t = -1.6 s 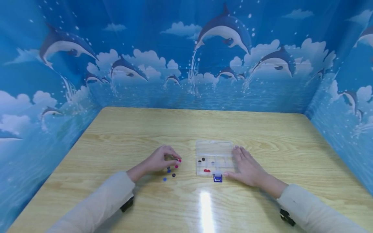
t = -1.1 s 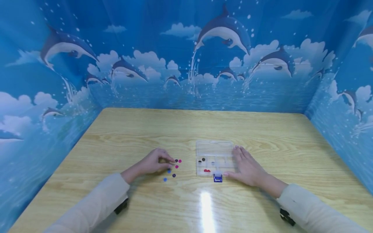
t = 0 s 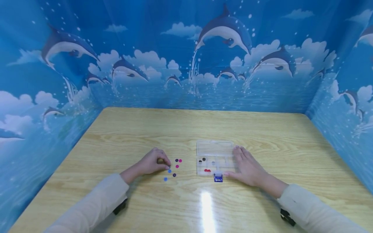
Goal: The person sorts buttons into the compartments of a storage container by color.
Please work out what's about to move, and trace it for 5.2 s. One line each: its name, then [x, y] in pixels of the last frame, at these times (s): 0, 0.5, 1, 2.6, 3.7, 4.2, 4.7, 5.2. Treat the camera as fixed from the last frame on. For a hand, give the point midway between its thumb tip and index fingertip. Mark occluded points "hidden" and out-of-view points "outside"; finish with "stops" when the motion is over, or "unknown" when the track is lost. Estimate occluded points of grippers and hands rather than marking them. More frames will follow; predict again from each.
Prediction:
gray button: [170, 167] [169, 166] [169, 167] [177, 159] [190, 157] [196, 157] [201, 157] [207, 157]
left hand: [169, 168] [168, 168] [167, 166] [174, 160] [187, 157] [194, 157] [198, 158] [204, 157]

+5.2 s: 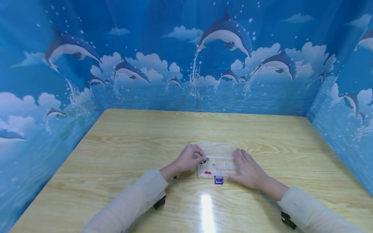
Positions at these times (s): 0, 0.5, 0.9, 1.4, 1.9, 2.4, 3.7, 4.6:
left hand: [205, 159] [209, 160] [211, 160] [211, 161] [206, 160] [196, 159] [181, 162] [178, 168]

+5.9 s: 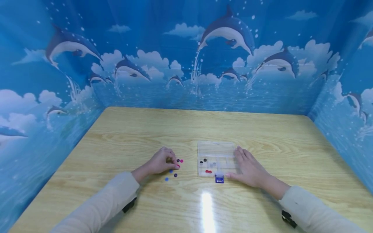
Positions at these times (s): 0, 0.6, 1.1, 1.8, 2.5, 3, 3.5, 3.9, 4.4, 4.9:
pink button: [178, 166] [179, 165] [181, 164] [185, 161] [191, 160] [196, 158] [203, 158] [208, 159] [213, 159] [219, 159]
left hand: [177, 168] [178, 165] [179, 163] [182, 162] [188, 159] [194, 158] [200, 158] [205, 158] [210, 159] [216, 159]

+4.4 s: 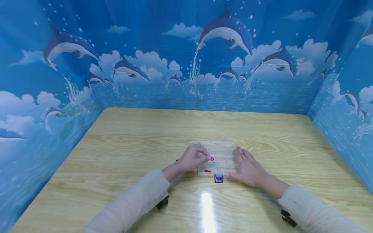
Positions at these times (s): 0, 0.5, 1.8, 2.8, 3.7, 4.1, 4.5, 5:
pink button: [212, 159] [218, 159] [223, 160] [222, 164] stops
left hand: [209, 159] [215, 159] [221, 161] [218, 157] [209, 158] [206, 158] [202, 158] [196, 159]

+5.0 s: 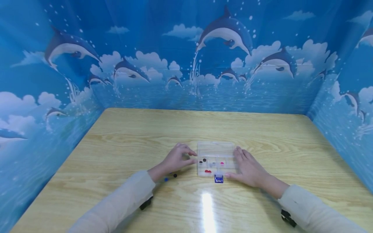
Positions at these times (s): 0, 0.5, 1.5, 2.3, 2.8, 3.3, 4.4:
left hand: [196, 159] [192, 161] [183, 163] [182, 162] [182, 162] [181, 162] [180, 156]

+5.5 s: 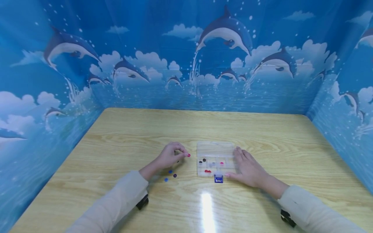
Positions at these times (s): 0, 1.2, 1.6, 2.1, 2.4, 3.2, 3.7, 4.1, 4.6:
pink button: [189, 155] [208, 155] [211, 156] [217, 157] [221, 159] [225, 162] stops
left hand: [187, 156] [207, 156] [210, 156] [215, 158] [219, 158] [223, 162] [224, 161] [221, 159] [214, 158]

